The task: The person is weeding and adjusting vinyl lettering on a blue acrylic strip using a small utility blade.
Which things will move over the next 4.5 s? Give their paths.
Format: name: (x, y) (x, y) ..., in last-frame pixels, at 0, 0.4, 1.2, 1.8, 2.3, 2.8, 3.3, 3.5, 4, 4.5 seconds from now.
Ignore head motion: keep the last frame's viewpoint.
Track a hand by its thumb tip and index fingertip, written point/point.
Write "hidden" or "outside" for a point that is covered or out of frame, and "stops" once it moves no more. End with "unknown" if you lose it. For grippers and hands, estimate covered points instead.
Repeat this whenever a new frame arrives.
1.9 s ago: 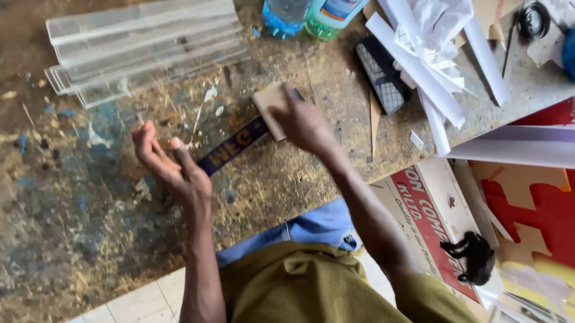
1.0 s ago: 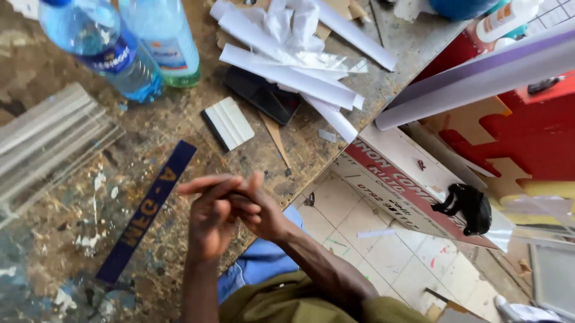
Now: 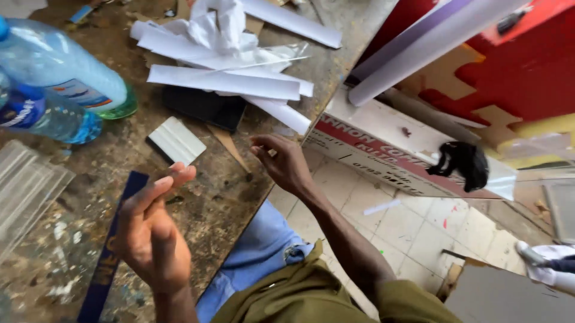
blue acrylic strip with gold lettering: (111, 251) (111, 251) (111, 251) (105, 245) (120, 245) (120, 244) (121, 242) (122, 243) (115, 242) (99, 230)
small utility blade: (272, 153) (281, 133) (280, 139) (146, 186) (151, 178) (143, 177) (140, 180) (138, 182) (132, 184) (121, 196)
left hand: (164, 236)/(166, 183) (273, 159)/(270, 148) (273, 144)/(276, 138) (99, 230)/(83, 223) (117, 219)/(100, 216) (115, 220)/(98, 217) (115, 220)/(98, 217) (115, 219)/(100, 217) (109, 222)/(99, 213) (54, 222)/(68, 223)
right hand: (252, 149)/(249, 137) (279, 137)/(287, 126) (278, 140)/(280, 138) (144, 189)/(152, 187) (148, 177)/(152, 172) (148, 174)/(148, 171) (147, 175)/(145, 172) (143, 178)/(141, 174) (137, 182)/(140, 179) (121, 181)/(117, 183)

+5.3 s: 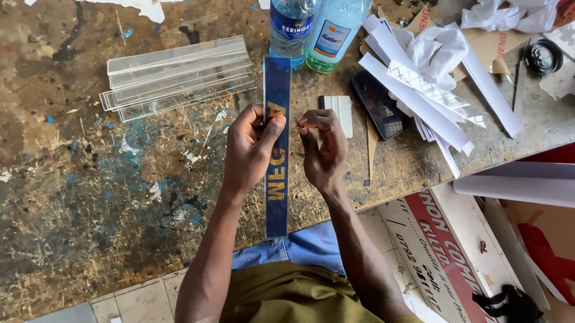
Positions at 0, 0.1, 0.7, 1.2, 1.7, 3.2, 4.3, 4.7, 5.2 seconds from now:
blue acrylic strip with gold lettering: (277, 148) (279, 148) (286, 149) (299, 151) (303, 157) (316, 161) (308, 149) (304, 144) (293, 135)
small utility blade: (300, 126) (300, 126) (301, 127) (313, 129) (317, 133) (329, 128) (317, 138) (313, 139) (309, 154)
left hand: (281, 117)/(282, 122) (284, 119)/(285, 124) (293, 119)/(296, 122) (305, 118)/(307, 122) (311, 123)/(313, 127) (324, 120)/(323, 127) (311, 105)/(310, 111) (308, 101)/(306, 106) (294, 99)/(290, 104)
right hand: (306, 124)/(302, 125) (306, 124)/(301, 124) (307, 127)/(305, 127) (318, 130)/(316, 127) (321, 134)/(321, 132) (329, 128)/(330, 125) (317, 137)/(319, 135) (313, 137)/(313, 134) (316, 142)/(314, 143)

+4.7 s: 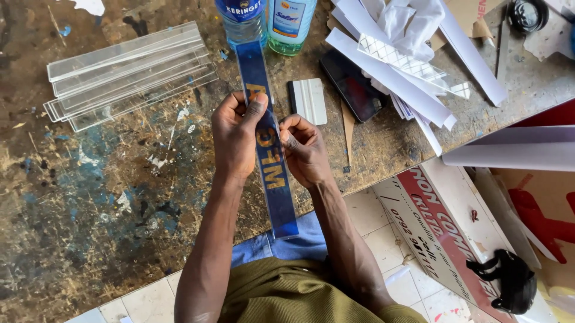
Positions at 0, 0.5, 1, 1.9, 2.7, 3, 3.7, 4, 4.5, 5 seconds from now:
blue acrylic strip with gold lettering: (267, 141) (254, 132) (261, 136) (256, 128) (258, 140) (256, 142) (257, 139) stops
small utility blade: (280, 133) (277, 148) (264, 146) (272, 120) (270, 118) (268, 121) (270, 125) stops
left hand: (265, 93)/(264, 98) (250, 92)/(248, 98) (258, 120)/(260, 123) (245, 131)/(252, 133) (253, 128)/(262, 134) (249, 125)/(258, 130) (252, 121)/(261, 127) (250, 122)/(259, 128) (254, 120)/(261, 126) (254, 117)/(261, 124)
right hand: (279, 131)/(280, 127) (284, 136)/(282, 137) (274, 140)/(273, 139) (277, 125)/(271, 123) (275, 123)/(274, 119) (271, 124)/(270, 119) (273, 126)/(272, 122) stops

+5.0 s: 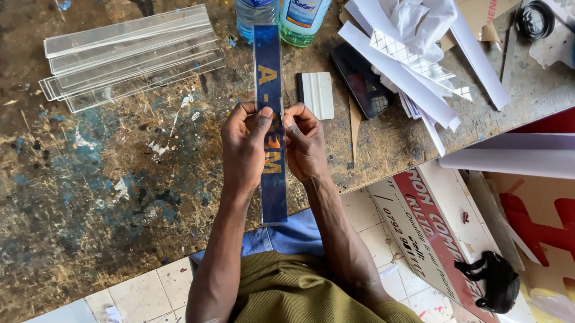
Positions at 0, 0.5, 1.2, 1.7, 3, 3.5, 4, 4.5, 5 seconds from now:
blue acrylic strip with gold lettering: (270, 126) (271, 125) (267, 123) (261, 118) (232, 103) (235, 104) (236, 99) (245, 88) (248, 82)
small utility blade: (282, 114) (282, 111) (279, 119) (275, 127) (281, 119) (263, 128) (275, 127) (276, 118) (280, 115)
left hand: (267, 106)/(273, 113) (268, 107)/(274, 113) (260, 105)/(268, 111) (256, 96)/(261, 104) (224, 99)/(229, 100) (233, 101)/(237, 100) (241, 111)/(240, 109) (255, 110)/(250, 108) (261, 109)/(256, 106)
right hand: (285, 116)/(284, 115) (286, 113)/(286, 112) (282, 121)/(281, 120) (279, 129)/(278, 127) (288, 127)/(281, 128) (275, 136)/(275, 120) (280, 132)/(281, 124) (283, 129)/(283, 124) (283, 126)/(286, 120)

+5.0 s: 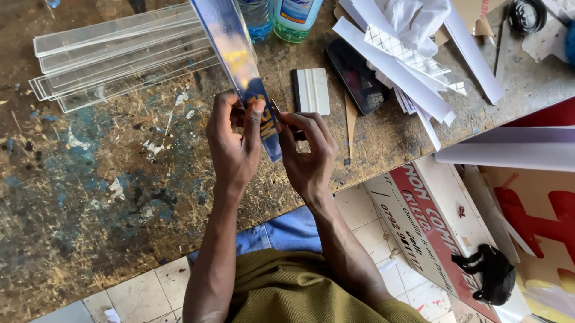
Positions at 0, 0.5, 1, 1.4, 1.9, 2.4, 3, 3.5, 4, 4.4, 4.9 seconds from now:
blue acrylic strip with gold lettering: (243, 76) (276, 72) (333, 77) (360, 82) (343, 106) (299, 91) (251, 89) (235, 74) (235, 57) (242, 62) (243, 62)
small utility blade: (276, 109) (308, 111) (352, 115) (349, 119) (346, 122) (343, 126) (317, 144) (314, 128) (277, 102) (270, 102) (269, 108)
left hand: (256, 104)/(251, 101) (285, 100)/(278, 99) (334, 95)/(326, 95) (361, 91)/(352, 93) (345, 111)/(343, 110) (296, 98)/(298, 101) (257, 96)/(249, 91) (273, 127)/(271, 124) (261, 121)/(257, 121) (259, 124)/(257, 126) (258, 125)/(257, 128)
right hand: (279, 121)/(282, 115) (308, 125)/(316, 99) (360, 133)/(352, 133) (375, 134)/(369, 134) (371, 130)/(362, 128) (365, 124)/(355, 120) (327, 139)/(324, 135) (326, 129)/(323, 124) (281, 116)/(285, 108) (275, 116)/(275, 111) (275, 119)/(273, 116)

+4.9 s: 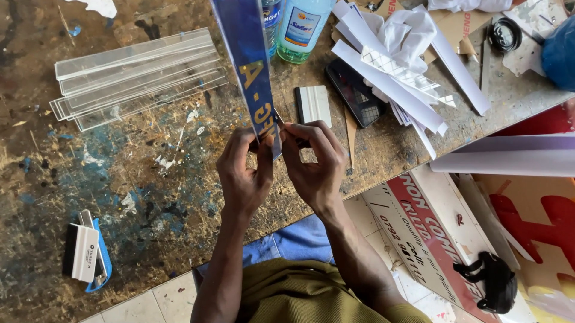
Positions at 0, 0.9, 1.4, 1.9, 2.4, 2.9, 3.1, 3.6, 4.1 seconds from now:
blue acrylic strip with gold lettering: (254, 81) (254, 87) (250, 88) (252, 90) (238, 89) (237, 91) (235, 90) (226, 85) (215, 86)
small utility blade: (279, 120) (268, 124) (265, 125) (264, 128) (261, 128) (261, 131) (261, 132) (260, 135) (258, 139)
left hand: (268, 137)/(267, 139) (256, 140)/(259, 137) (255, 142)/(257, 136) (256, 143)/(259, 136) (249, 141)/(251, 138) (251, 141)/(252, 140) (251, 142)/(252, 140) (246, 141)/(246, 137) (239, 139)/(239, 136)
right hand: (284, 130)/(282, 127) (276, 135)/(272, 131) (271, 135)/(267, 132) (267, 135)/(265, 132) (268, 138)/(265, 131) (269, 139)/(264, 136) (267, 140)/(263, 137) (266, 141)/(261, 137) (265, 147)/(259, 144)

